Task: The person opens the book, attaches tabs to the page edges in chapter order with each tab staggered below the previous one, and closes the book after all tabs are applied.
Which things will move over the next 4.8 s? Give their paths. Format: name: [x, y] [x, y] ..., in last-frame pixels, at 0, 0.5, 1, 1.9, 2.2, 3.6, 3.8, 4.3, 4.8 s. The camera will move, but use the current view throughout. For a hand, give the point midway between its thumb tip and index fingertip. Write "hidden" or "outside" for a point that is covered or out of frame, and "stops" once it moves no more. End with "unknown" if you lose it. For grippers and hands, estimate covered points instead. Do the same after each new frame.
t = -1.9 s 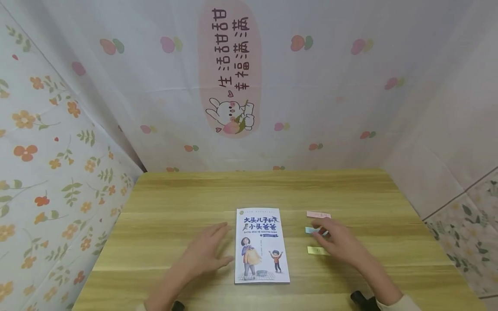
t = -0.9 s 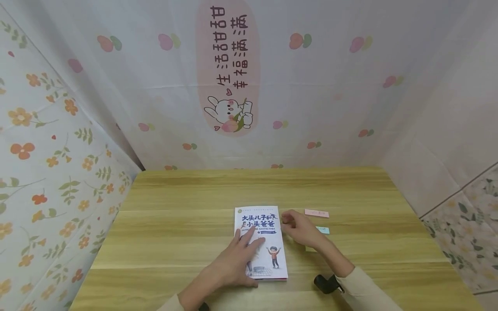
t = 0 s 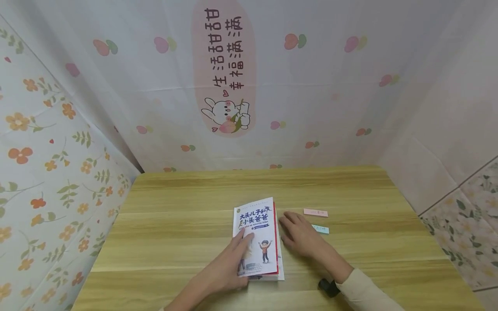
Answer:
illustrated children's book: [257, 239] [255, 238] [251, 240] [240, 239] stops
left hand: [252, 257] [245, 255] [238, 250] [208, 242] [205, 244] [226, 259] [228, 262] [232, 265] [235, 263]
right hand: [283, 228] [283, 228] [283, 228] [283, 228] [283, 226] [270, 214] [269, 213] [270, 210] [271, 208]

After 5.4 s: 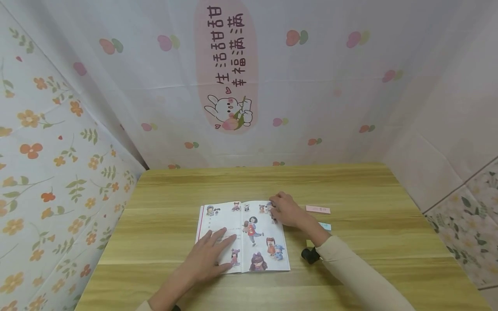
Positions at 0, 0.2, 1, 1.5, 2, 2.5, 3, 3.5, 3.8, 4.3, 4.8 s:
right hand: [273, 204] [272, 204] [271, 204] [271, 204] [271, 205] [271, 206] [270, 202] [250, 209] [238, 229] [233, 247] [233, 247]

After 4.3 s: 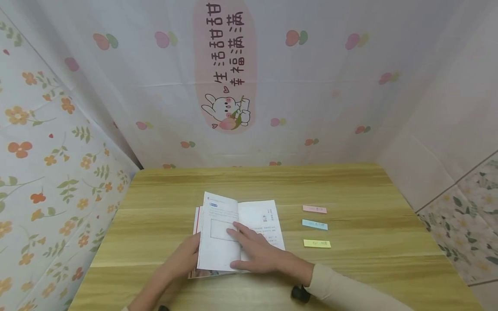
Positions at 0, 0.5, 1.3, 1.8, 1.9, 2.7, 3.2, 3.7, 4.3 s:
left hand: [217, 241] [207, 234] [204, 236] [202, 236] [202, 236] [204, 231] [215, 234] [232, 245] [231, 245]
right hand: [231, 247] [231, 248] [232, 248] [248, 237] [251, 235] [263, 215] [264, 210] stops

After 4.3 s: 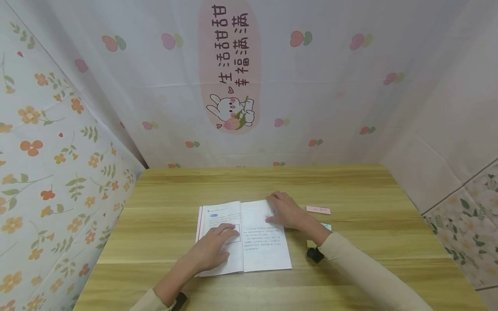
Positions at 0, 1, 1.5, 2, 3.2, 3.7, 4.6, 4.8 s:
right hand: [268, 209] [271, 194] [247, 212] [234, 239] [238, 242] [264, 216] [268, 208] [268, 207]

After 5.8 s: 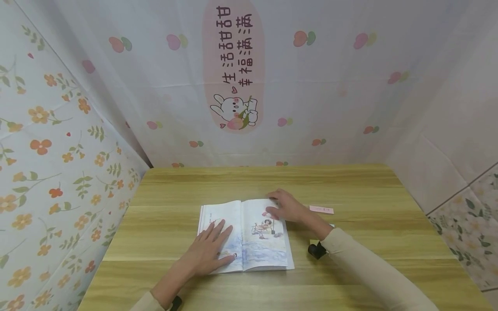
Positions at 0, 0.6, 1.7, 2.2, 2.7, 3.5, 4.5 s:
right hand: [269, 204] [272, 198] [257, 210] [248, 224] [248, 225] [249, 223] [272, 212]

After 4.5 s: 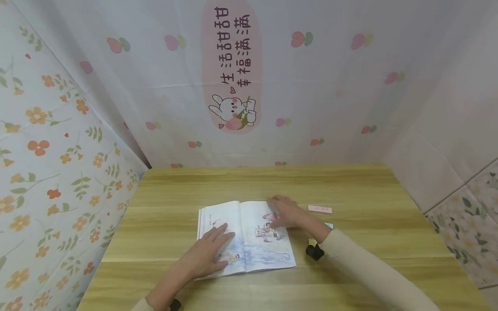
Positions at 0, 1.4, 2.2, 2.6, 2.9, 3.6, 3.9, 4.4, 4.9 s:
left hand: [233, 249] [232, 249] [232, 249] [232, 249] [226, 245] [198, 219] [216, 225] [239, 239] [238, 241]
right hand: [271, 212] [268, 213] [267, 210] [266, 193] [262, 196] [232, 236] [234, 251] [238, 247] [264, 219]

